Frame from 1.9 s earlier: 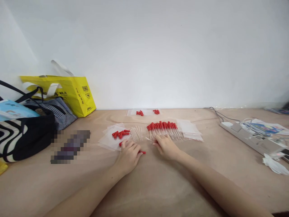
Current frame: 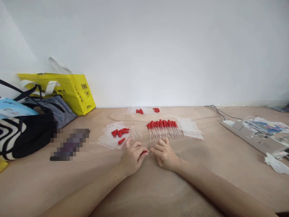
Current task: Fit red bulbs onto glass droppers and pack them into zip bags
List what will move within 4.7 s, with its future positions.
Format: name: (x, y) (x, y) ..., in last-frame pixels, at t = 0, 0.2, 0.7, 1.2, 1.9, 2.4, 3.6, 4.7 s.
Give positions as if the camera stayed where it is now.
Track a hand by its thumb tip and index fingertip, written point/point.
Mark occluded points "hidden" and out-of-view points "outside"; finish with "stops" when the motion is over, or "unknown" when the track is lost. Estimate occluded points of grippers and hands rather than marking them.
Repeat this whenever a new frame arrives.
red rubber bulb: (144, 153) (143, 151) (142, 144) (145, 127) stops
glass dropper tube: (150, 151) (149, 150) (150, 147) hidden hidden hidden (148, 134) (148, 134)
red rubber bulb: (121, 141) (121, 141) (121, 141) (121, 141) (128, 142) (133, 144) (141, 146) (143, 150)
glass dropper tube: hidden hidden hidden hidden hidden (143, 142) (151, 147) (149, 150)
left hand: (147, 152)/(147, 155) (146, 151)/(146, 152) (142, 149)/(142, 139) (125, 140)/(123, 139) (129, 142)/(129, 143) (133, 145)/(135, 146) (142, 148)/(144, 147) (145, 150)/(144, 153)
right hand: (154, 152)/(150, 153) (153, 150)/(150, 151) (153, 148)/(151, 148) (147, 132)/(147, 131) (141, 129)/(143, 130) (143, 133)/(146, 133) (157, 148)/(152, 147) (155, 150)/(151, 152)

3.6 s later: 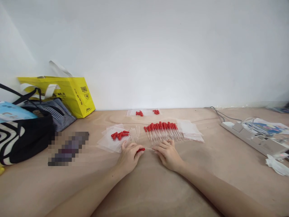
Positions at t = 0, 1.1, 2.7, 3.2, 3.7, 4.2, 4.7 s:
red rubber bulb: (141, 149) (143, 154) (141, 131) stops
glass dropper tube: (151, 150) (149, 153) (144, 137) stops
red rubber bulb: hidden hidden hidden hidden (133, 145) (140, 154) (142, 150)
left hand: (142, 151)/(144, 150) (145, 153)/(145, 156) (123, 138)/(121, 135) (121, 137)/(118, 139) (131, 146)/(131, 147) (143, 155)/(144, 152) (142, 150)/(143, 151)
right hand: (157, 151)/(152, 150) (155, 153)/(152, 155) (145, 137)/(147, 140) (141, 132)/(142, 133) unknown

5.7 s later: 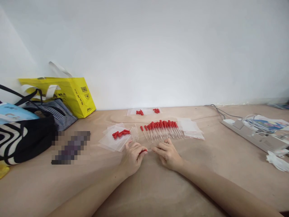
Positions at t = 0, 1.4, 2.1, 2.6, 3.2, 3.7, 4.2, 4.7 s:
red rubber bulb: (144, 151) (142, 150) (146, 126) stops
glass dropper tube: (150, 151) (148, 151) (146, 133) hidden hidden hidden hidden hidden
red rubber bulb: (115, 136) (115, 136) (116, 136) (117, 137) (136, 148) (137, 152) stops
glass dropper tube: hidden hidden hidden hidden (137, 128) (137, 127) (160, 145) (158, 152)
left hand: (146, 151)/(146, 153) (144, 150)/(145, 150) (120, 136)/(119, 135) (121, 136)/(120, 136) (132, 149)/(133, 147) (129, 138)/(130, 132) (136, 135)/(137, 129) (142, 140)/(143, 133)
right hand: (160, 151)/(151, 151) (151, 151)/(151, 153) (145, 128)/(148, 129) (138, 132)/(141, 133) (140, 130)/(142, 132) (143, 130)/(144, 131) (168, 146)/(168, 149) (166, 151)/(167, 153)

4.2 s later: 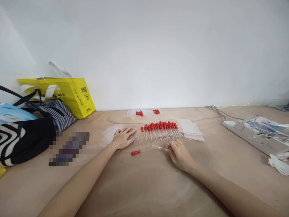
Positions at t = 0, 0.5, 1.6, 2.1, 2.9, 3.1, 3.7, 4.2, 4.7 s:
red rubber bulb: (135, 153) (135, 153) (135, 153) (141, 161) (142, 151) (142, 152) (142, 156) (143, 158) (141, 155)
glass dropper tube: (159, 147) (158, 154) (157, 157) (156, 147) (152, 152) (150, 152) (150, 155) (149, 157) (150, 155)
clear zip bags with loose red bulbs: (113, 134) (117, 139) (117, 142) stops
left hand: (136, 137)/(136, 130) (141, 142)/(143, 134) (140, 145)/(143, 144) (140, 161)/(136, 157) (142, 152)/(144, 154) (142, 153)/(144, 153) (143, 155)/(144, 158) (144, 157)/(144, 161) (143, 155)/(144, 156)
right hand: (168, 149)/(168, 151) (166, 154)/(166, 156) (163, 155)/(166, 155) (160, 148)/(162, 147) (158, 150)/(159, 153) (157, 152)/(155, 154) (159, 155)/(153, 154) (154, 156)/(151, 158) (154, 153)/(153, 158)

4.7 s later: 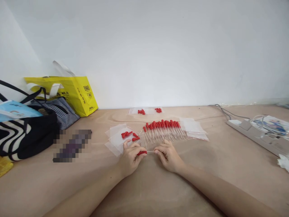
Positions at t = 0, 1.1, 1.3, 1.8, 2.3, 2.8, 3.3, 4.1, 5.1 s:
red rubber bulb: (142, 153) (171, 131) (174, 127) (178, 124) stops
glass dropper tube: (151, 152) hidden hidden (182, 132) stops
red rubber bulb: (136, 139) (136, 139) (136, 139) (136, 139) (134, 138) (139, 146) (146, 156) (144, 149) (144, 156)
glass dropper tube: hidden hidden hidden hidden hidden (145, 132) (159, 151) (153, 149) (151, 156)
left hand: (145, 152)/(146, 153) (137, 144)/(137, 138) (137, 144)/(138, 141) (133, 140)/(133, 137) (133, 140)/(133, 139) (136, 148)/(142, 146) (146, 156)/(149, 155) (144, 150)/(147, 150) (148, 155)/(148, 158)
right hand: (156, 151)/(155, 156) (168, 132)/(167, 133) (172, 128)/(171, 128) (160, 134)/(161, 136) (148, 137)/(148, 139) (147, 134)/(149, 137) (166, 153)/(168, 154) (157, 150)/(158, 152) (154, 156)/(151, 157)

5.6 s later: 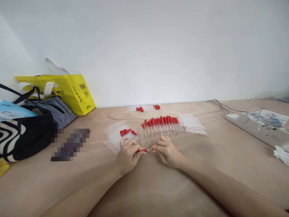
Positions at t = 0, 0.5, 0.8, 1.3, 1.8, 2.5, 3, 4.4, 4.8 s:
red rubber bulb: (143, 151) (141, 148) (144, 126) stops
glass dropper tube: (150, 150) (151, 148) (150, 134) hidden hidden hidden hidden hidden hidden
red rubber bulb: (134, 133) (134, 133) (134, 133) (134, 133) (134, 133) (141, 151) (142, 148) (144, 152) (144, 152)
glass dropper tube: hidden hidden hidden hidden (145, 138) (156, 148) (153, 146) (150, 151) (150, 151)
left hand: (145, 151)/(143, 154) (144, 150)/(145, 146) (135, 142)/(135, 136) (130, 141)/(131, 138) (131, 134)/(136, 132) (142, 153)/(144, 151) (144, 149)/(145, 149) (145, 152)/(146, 154) (146, 152)/(145, 154)
right hand: (154, 151)/(151, 152) (156, 149)/(154, 150) (153, 137)/(151, 139) (146, 131)/(147, 132) (147, 137)/(149, 138) (163, 149)/(165, 147) (159, 145)/(159, 148) (154, 150)/(152, 154) (153, 151)/(150, 154)

